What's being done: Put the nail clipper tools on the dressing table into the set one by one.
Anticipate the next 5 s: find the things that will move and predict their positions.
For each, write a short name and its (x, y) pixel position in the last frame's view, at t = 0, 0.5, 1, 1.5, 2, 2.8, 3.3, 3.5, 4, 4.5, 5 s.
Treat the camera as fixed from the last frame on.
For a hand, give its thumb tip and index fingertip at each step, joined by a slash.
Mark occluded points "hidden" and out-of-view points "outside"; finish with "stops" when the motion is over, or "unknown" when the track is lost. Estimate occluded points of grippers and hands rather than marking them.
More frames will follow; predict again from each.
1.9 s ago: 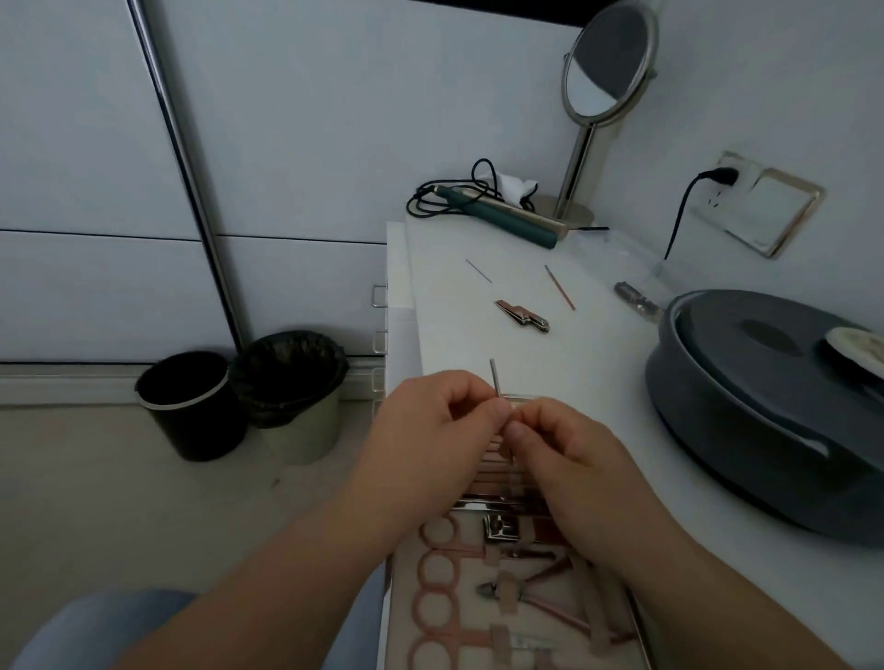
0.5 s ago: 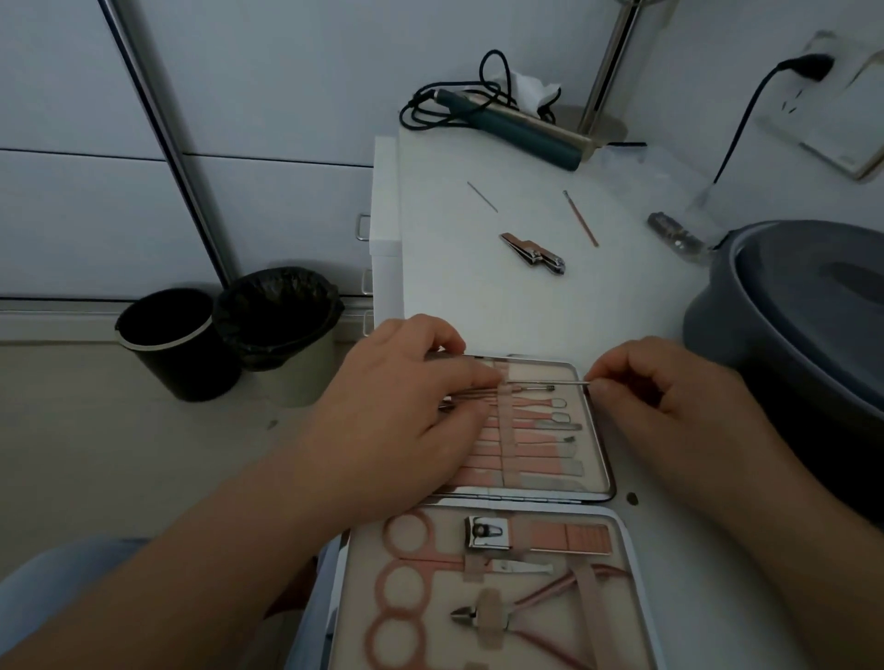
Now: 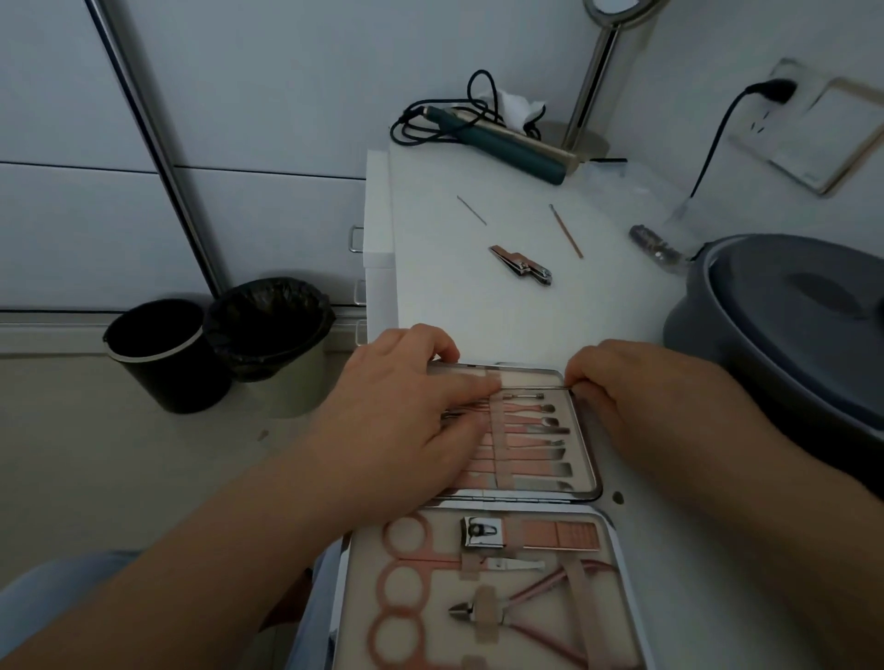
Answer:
slim silver manicure pick: (533, 388) (523, 387) (515, 388) (509, 387) (505, 389) (497, 390) (486, 391) stops
thin silver needle tool: (472, 210) (472, 210) (472, 210) (472, 210) (472, 210) (472, 210) (472, 210) (472, 210) (472, 210) (463, 209) (417, 258)
left hand: (484, 407)/(512, 369) (483, 406)/(507, 368) (479, 405)/(503, 366) (478, 403)/(497, 361) (475, 399)/(482, 369) (459, 378)/(480, 348) (414, 405)/(437, 379) (418, 403)/(437, 373) (387, 386)/(411, 355) (399, 388)/(406, 348) (376, 356)/(396, 345)
right hand: (568, 369)/(552, 375) (540, 364)/(530, 369) (522, 369)/(513, 373) (519, 372)/(521, 377) (526, 374)/(527, 380) (526, 384)/(522, 391) (496, 378)/(508, 387) (473, 301)/(489, 319) (484, 213)/(485, 226) (480, 207)/(482, 211) (382, 269)/(379, 290)

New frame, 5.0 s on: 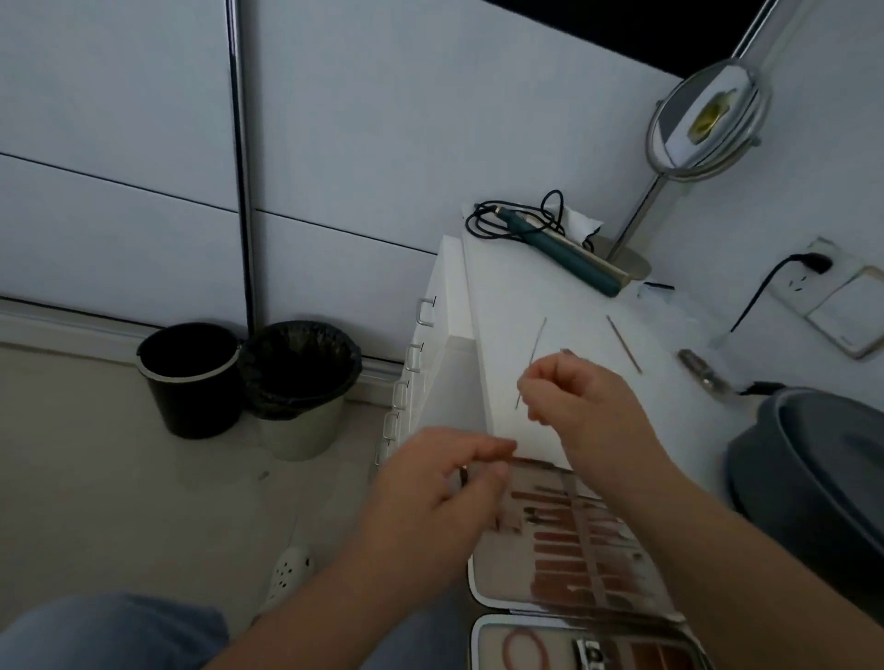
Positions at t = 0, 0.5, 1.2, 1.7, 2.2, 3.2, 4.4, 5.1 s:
thin silver needle tool: (530, 363) (568, 492) (626, 493) (613, 486) (593, 483) (573, 477) (553, 474) (541, 473)
pink manicure set case: (577, 615) (577, 615) (577, 615) (563, 607) stops
left hand: (514, 458)/(540, 454) (570, 533)/(560, 561) (580, 499)/(580, 503) (555, 489)/(560, 471) (555, 488)/(555, 476) (571, 504)/(576, 462) (562, 488)/(560, 468) (564, 492)/(568, 455)
right hand: (513, 375)/(513, 395) (558, 510)/(569, 537) (662, 490)/(674, 530) (669, 483)/(676, 523) (638, 482)/(655, 517) (603, 467)/(606, 477) (582, 463)/(576, 468) (575, 463)/(568, 471)

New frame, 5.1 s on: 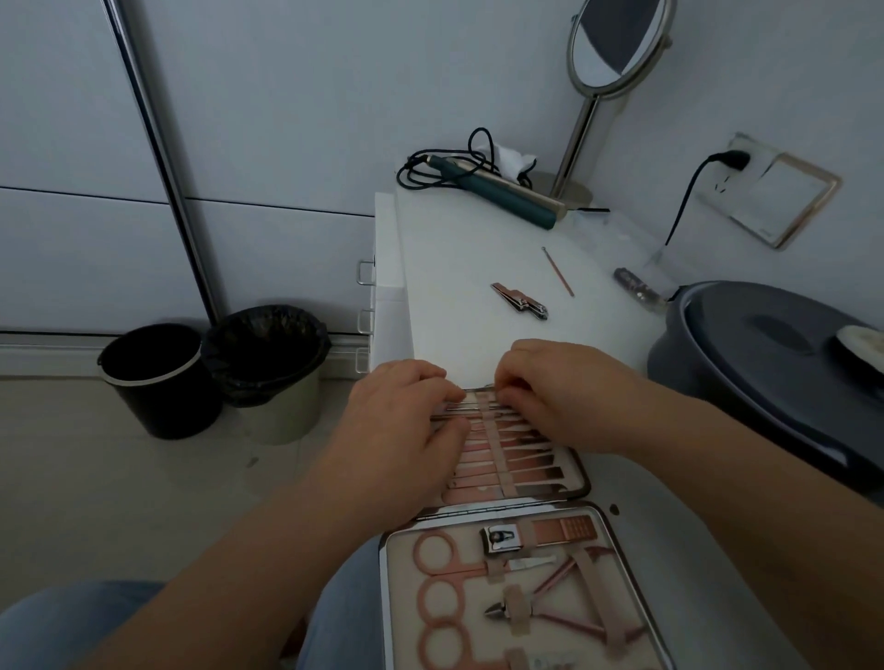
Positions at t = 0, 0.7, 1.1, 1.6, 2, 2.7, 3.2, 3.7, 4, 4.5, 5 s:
thin silver needle tool: (479, 403) (501, 420) stops
long pink ear pick: (558, 271) (558, 271) (553, 270) (547, 273) (537, 395) (575, 443) (535, 430) (508, 430) (496, 429) (481, 427) (469, 412)
pink manicure set case: (488, 510) (476, 508) (470, 502) (480, 513) (493, 556) (496, 568) (492, 567) (488, 575) (491, 573) (499, 561) (499, 561)
left hand: (470, 407)/(477, 374) (395, 409)/(427, 399) (395, 410)/(424, 405) (393, 413)/(423, 401) (399, 435)/(433, 416) (400, 441)/(442, 424) (401, 439)/(441, 420) (458, 414)/(462, 404) (471, 418)/(465, 427) (454, 408)/(463, 431) (433, 396)/(440, 399)
right hand: (490, 382)/(488, 392) (568, 275)/(567, 283) (577, 288)/(580, 298) (565, 300)/(554, 321) (589, 424)/(586, 441) (637, 453)/(637, 472) (591, 431)/(586, 446) (559, 420)/(561, 435) (536, 414)/(541, 426) (518, 414)/(504, 405) (523, 396)/(514, 402)

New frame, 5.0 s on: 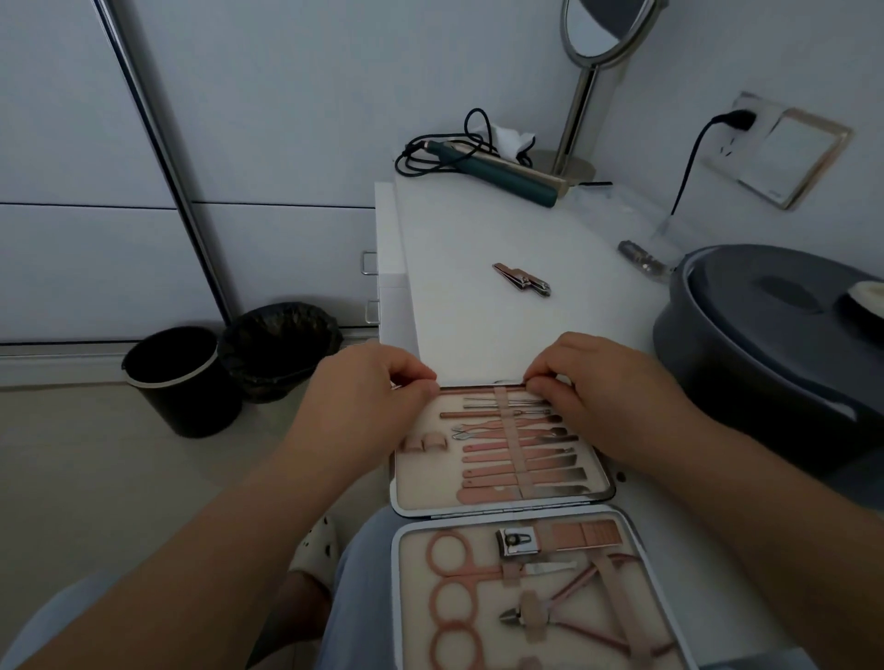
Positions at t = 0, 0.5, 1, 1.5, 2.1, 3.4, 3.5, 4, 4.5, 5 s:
long pink ear pick: (472, 390) (492, 376) stops
small pink nail clipper: (511, 276) (511, 276) (511, 276) (504, 278) (469, 314) (433, 388) (432, 388) (438, 417) (438, 443) (438, 442)
pink manicure set case: (506, 511) (506, 511) (519, 484) (506, 479) (499, 490) (501, 492) (499, 492) (498, 494) (508, 496) (511, 491)
left hand: (435, 375)/(442, 377) (427, 364)/(435, 358) (417, 373)/(430, 370) (416, 373)/(430, 367) (416, 418)/(413, 367) (434, 417)/(415, 369) (435, 417)/(416, 370) (436, 420)/(419, 379) (435, 417)/(422, 376) (433, 407)/(422, 375)
right hand: (525, 370)/(517, 378) (591, 342)/(563, 339) (532, 268)/(549, 253) (512, 274)/(512, 269) (484, 308)/(476, 302) (425, 353)/(405, 353) (423, 351)/(405, 353) (422, 382)/(409, 380) (421, 399)/(411, 400) (422, 402)/(410, 392)

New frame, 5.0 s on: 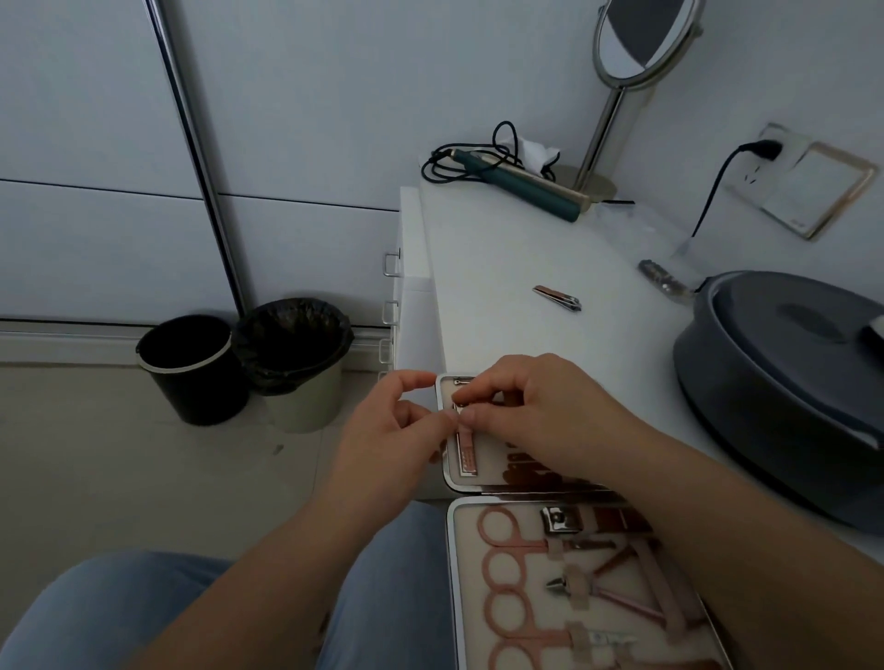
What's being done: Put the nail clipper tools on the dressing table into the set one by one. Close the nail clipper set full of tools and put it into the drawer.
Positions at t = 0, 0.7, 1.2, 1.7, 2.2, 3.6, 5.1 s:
small pink slanted nail clipper: (558, 297) (555, 295) (494, 338) (491, 385) (477, 410) (491, 464) hidden
pink manicure set case: (546, 495) (550, 507) (553, 498) (554, 493) (552, 492) (539, 486) (554, 412)
left hand: (460, 409)/(452, 378) (466, 408)/(481, 404) (473, 406)/(483, 393) (480, 419)/(483, 399) (479, 422)/(474, 387) (491, 616)/(489, 507) (529, 400)/(524, 358)
right hand: (451, 404)/(438, 393) (562, 288)/(568, 282) (500, 329)/(487, 315) (485, 367)/(484, 352) (461, 384)/(456, 372) outside/(627, 524) (660, 388)/(621, 377)

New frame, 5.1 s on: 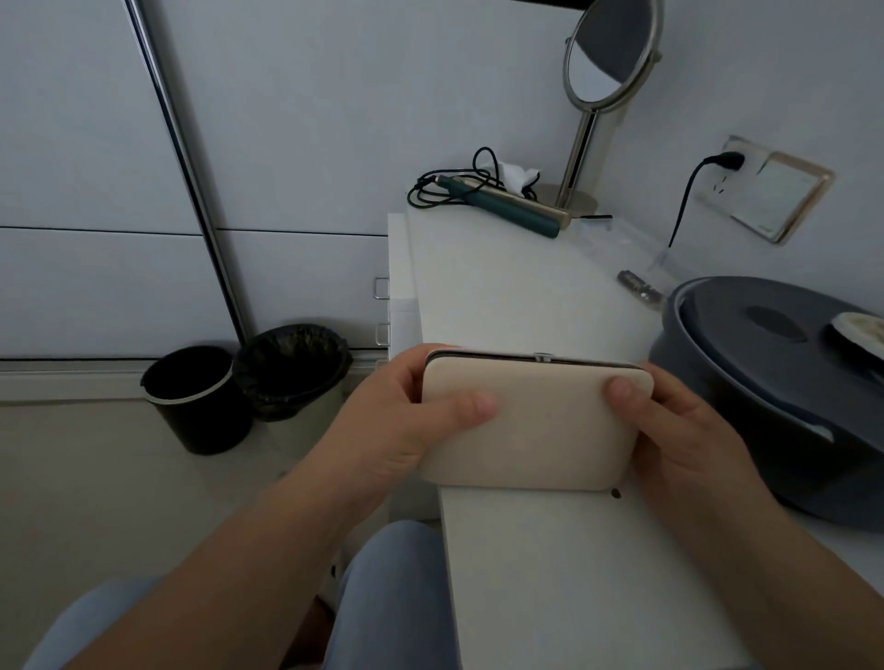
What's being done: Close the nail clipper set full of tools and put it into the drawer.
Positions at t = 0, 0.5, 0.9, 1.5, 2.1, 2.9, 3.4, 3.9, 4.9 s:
pink manicure set case: (532, 421) (533, 441) (534, 396) (502, 406) (479, 407) (533, 456) stops
left hand: (493, 409)/(491, 370) (524, 403)/(520, 373) (527, 382)/(520, 352) (484, 457)/(495, 429) (311, 457)/(318, 444) (222, 479)/(228, 486) (51, 283)/(52, 297) (178, 214)/(186, 219) (366, 278)/(361, 269)
right hand: (612, 391)/(585, 384) (580, 425)/(570, 399) (565, 395)/(563, 366) (542, 458)/(540, 428) (429, 382)/(419, 363) (376, 318)/(381, 311) (339, 289)/(354, 295) (341, 296)/(340, 278) (367, 288)/(366, 283)

